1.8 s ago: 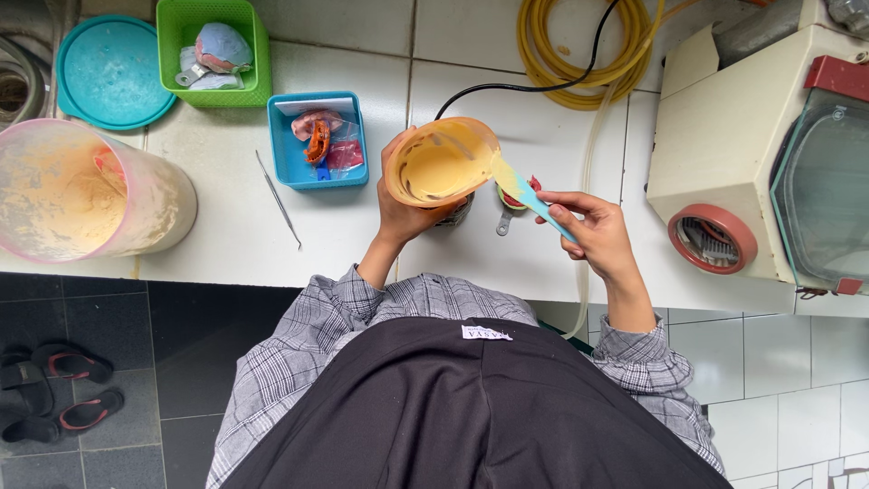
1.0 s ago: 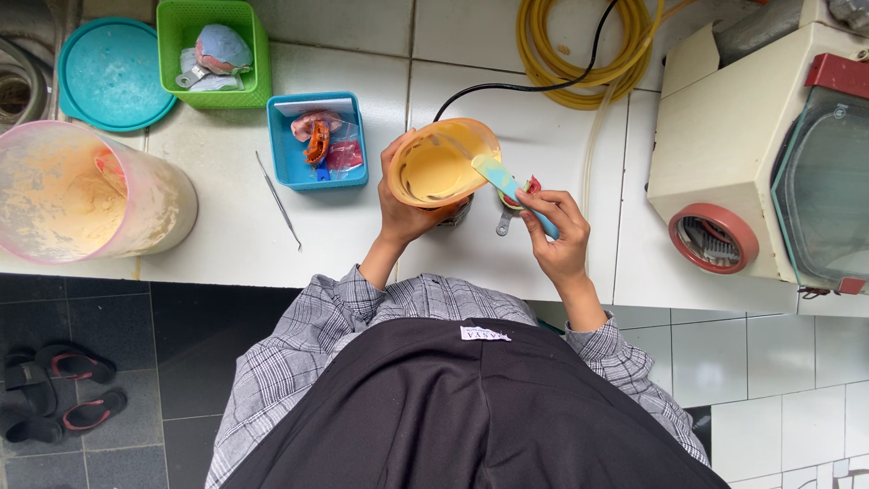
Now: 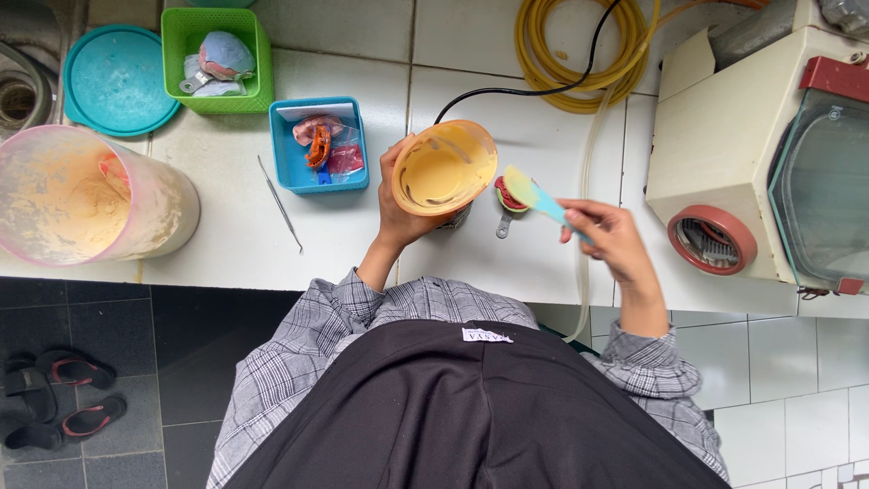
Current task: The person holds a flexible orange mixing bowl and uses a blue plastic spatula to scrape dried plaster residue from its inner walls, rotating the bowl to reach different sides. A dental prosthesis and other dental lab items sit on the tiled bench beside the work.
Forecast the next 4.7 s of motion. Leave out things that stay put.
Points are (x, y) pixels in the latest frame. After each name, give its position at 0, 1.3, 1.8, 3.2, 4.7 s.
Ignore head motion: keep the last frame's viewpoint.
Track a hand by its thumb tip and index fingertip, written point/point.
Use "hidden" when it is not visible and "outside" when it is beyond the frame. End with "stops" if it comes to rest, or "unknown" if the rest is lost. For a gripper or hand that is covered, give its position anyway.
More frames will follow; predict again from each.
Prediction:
blue plastic spatula: (550, 208) (477, 155) (452, 164) (484, 180) (483, 121)
left hand: (466, 202)/(411, 137) (459, 206)/(420, 137) (458, 204)/(416, 141) (465, 211)/(418, 141) (458, 213)/(434, 134)
right hand: (568, 213)/(554, 202) (507, 153)/(483, 146) (499, 166)/(463, 155) (505, 181)/(481, 171) (527, 109)/(498, 107)

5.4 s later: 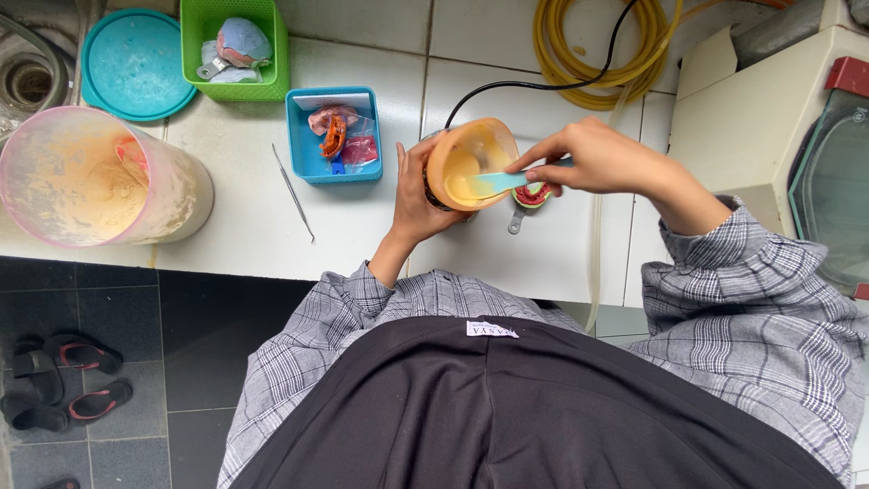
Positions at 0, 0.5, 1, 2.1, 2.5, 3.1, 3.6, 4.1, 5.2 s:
orange flexible mixing bowl: (471, 164) (448, 157) (457, 165) (464, 181) (464, 179) (464, 177) (461, 180) (447, 175) (446, 173)
blue plastic spatula: (513, 179) (471, 149) (460, 145) (475, 172) (479, 168) (483, 148) (497, 191) (479, 182) (480, 178)
left hand: (478, 208)/(440, 138) (465, 210)/(420, 120) (462, 215)/(441, 128) (475, 224)/(443, 148) (475, 222)/(439, 142) (476, 219)/(438, 144) (478, 214)/(436, 153) (456, 213)/(436, 143) (456, 213)/(435, 138)
right hand: (531, 179)/(509, 172) (516, 144)/(485, 139) (496, 137)/(467, 135) (527, 185)/(486, 177) (532, 177)/(492, 172) (522, 150)/(492, 142) (516, 198)/(492, 181) (503, 195)/(478, 173) (502, 195)/(482, 171)

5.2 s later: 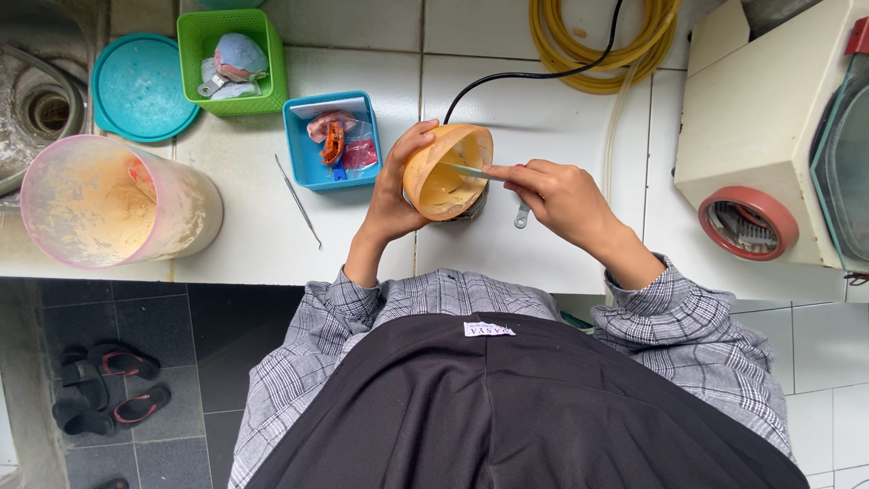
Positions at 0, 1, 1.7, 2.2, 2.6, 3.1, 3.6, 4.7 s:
orange flexible mixing bowl: (447, 171) (448, 169) (453, 157) (448, 156) (450, 154) (463, 164) (457, 155) (462, 151)
blue plastic spatula: (482, 174) (481, 184) (485, 176) (474, 159) (461, 174) (501, 157) (499, 167) (531, 129)
left hand: (461, 211)/(432, 137) (462, 205)/(432, 135) (471, 203)/(423, 129) (471, 202)/(417, 132) (471, 199)/(420, 129) (480, 206)/(416, 142) (481, 197)/(423, 136) (482, 196)/(428, 134)
right hand: (506, 189)/(483, 167) (488, 189)/(467, 173) (520, 174)/(490, 166) (522, 172)/(483, 148) (493, 176)/(475, 167) (526, 160)/(522, 150) (525, 163)/(516, 163) (561, 134)/(552, 118)

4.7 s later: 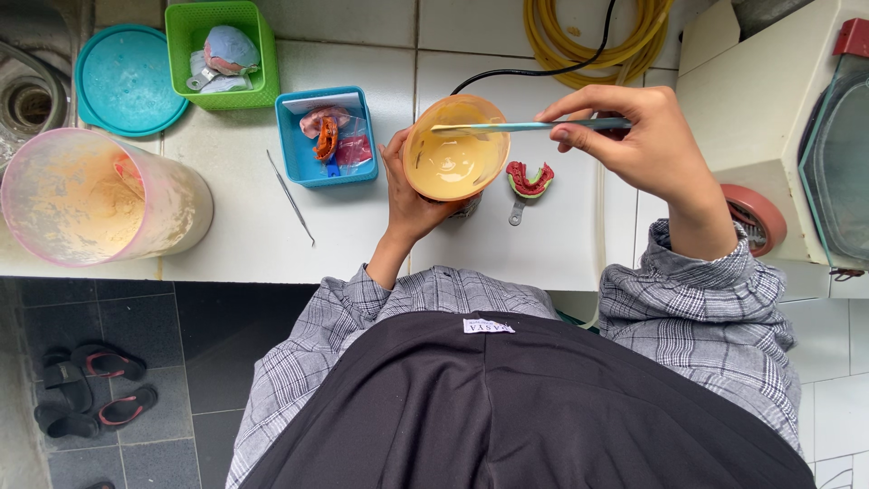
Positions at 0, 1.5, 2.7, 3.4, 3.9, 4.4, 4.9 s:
orange flexible mixing bowl: (456, 148) (462, 161) (452, 152) (452, 160) (421, 172) (336, 198) (80, 239)
blue plastic spatula: (527, 126) (507, 161) (487, 149) (511, 159) (509, 191) (419, 197) (185, 198)
left hand: (476, 193)/(423, 131) (478, 204)/(416, 140) (476, 199)/(428, 127) (472, 198)/(422, 136) (454, 199)/(371, 153) (390, 211)/(271, 192) (168, 231)/outside
right hand: (557, 131)/(548, 115) (510, 170)/(509, 157) (464, 146)/(480, 143) (515, 163)/(518, 150) (535, 206)/(533, 187) (445, 207)/(442, 191) (209, 191)/(205, 183)

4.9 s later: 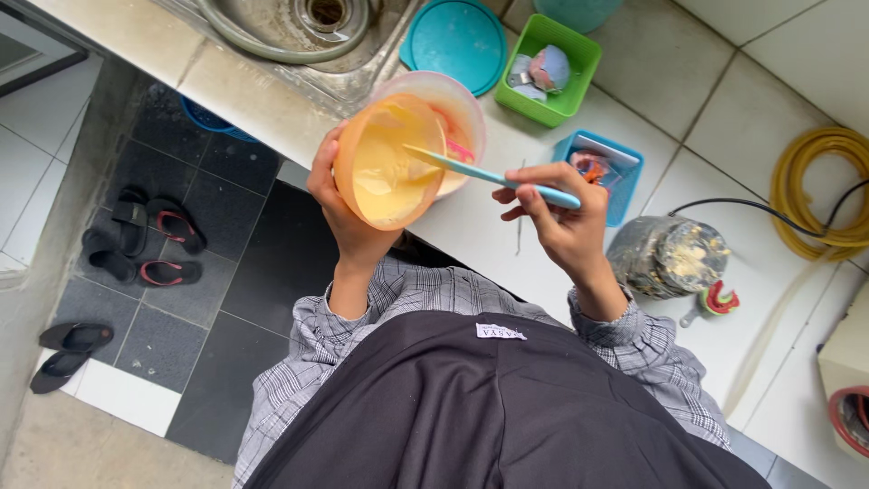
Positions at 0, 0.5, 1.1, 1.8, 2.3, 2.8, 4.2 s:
orange flexible mixing bowl: (390, 162) (320, 120) (331, 120) (336, 126) (396, 132) (542, 200) (649, 245)
blue plastic spatula: (492, 177) (438, 157) (423, 165) (466, 159) (555, 166) (587, 249) (704, 288)
left hand: (436, 186)/(336, 148) (367, 147)/(261, 103) (378, 155)/(277, 98) (385, 158)/(284, 105) (435, 166)/(345, 103) (555, 241)/(529, 160) (632, 297)/(634, 202)
right hand: (521, 184)/(514, 174) (438, 153)/(441, 152) (423, 159)/(428, 160) (494, 141)/(488, 150) (610, 151)/(595, 161) (584, 269)/(593, 250) (698, 293)/(707, 285)

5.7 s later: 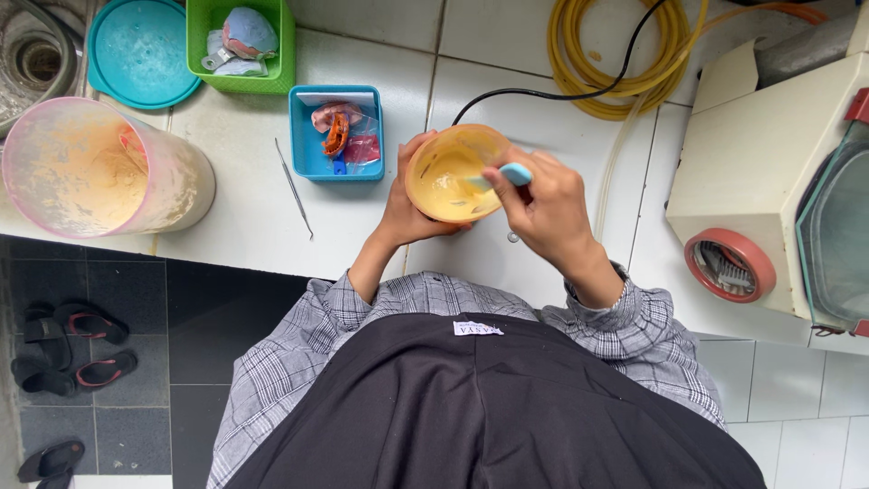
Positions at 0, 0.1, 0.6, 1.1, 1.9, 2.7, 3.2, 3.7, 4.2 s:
blue plastic spatula: (497, 178) (479, 182) (475, 185) (494, 155) (511, 190) (465, 175) (468, 180) (450, 126) (499, 202)
left hand: (471, 226)/(431, 133) (453, 228)/(434, 129) (468, 220)/(432, 132) (454, 226)/(422, 117) (478, 222)/(437, 143) (474, 220)/(436, 140) (472, 221)/(441, 138) (446, 227)/(454, 125) (480, 220)/(441, 152)
right hand: (483, 172)/(495, 169) (474, 184)/(482, 179) (470, 192)/(476, 186) (526, 165)/(511, 149) (531, 193)/(519, 177) (522, 201)/(485, 175) (517, 194)/(482, 171) (487, 110)/(450, 121) (512, 204)/(498, 192)

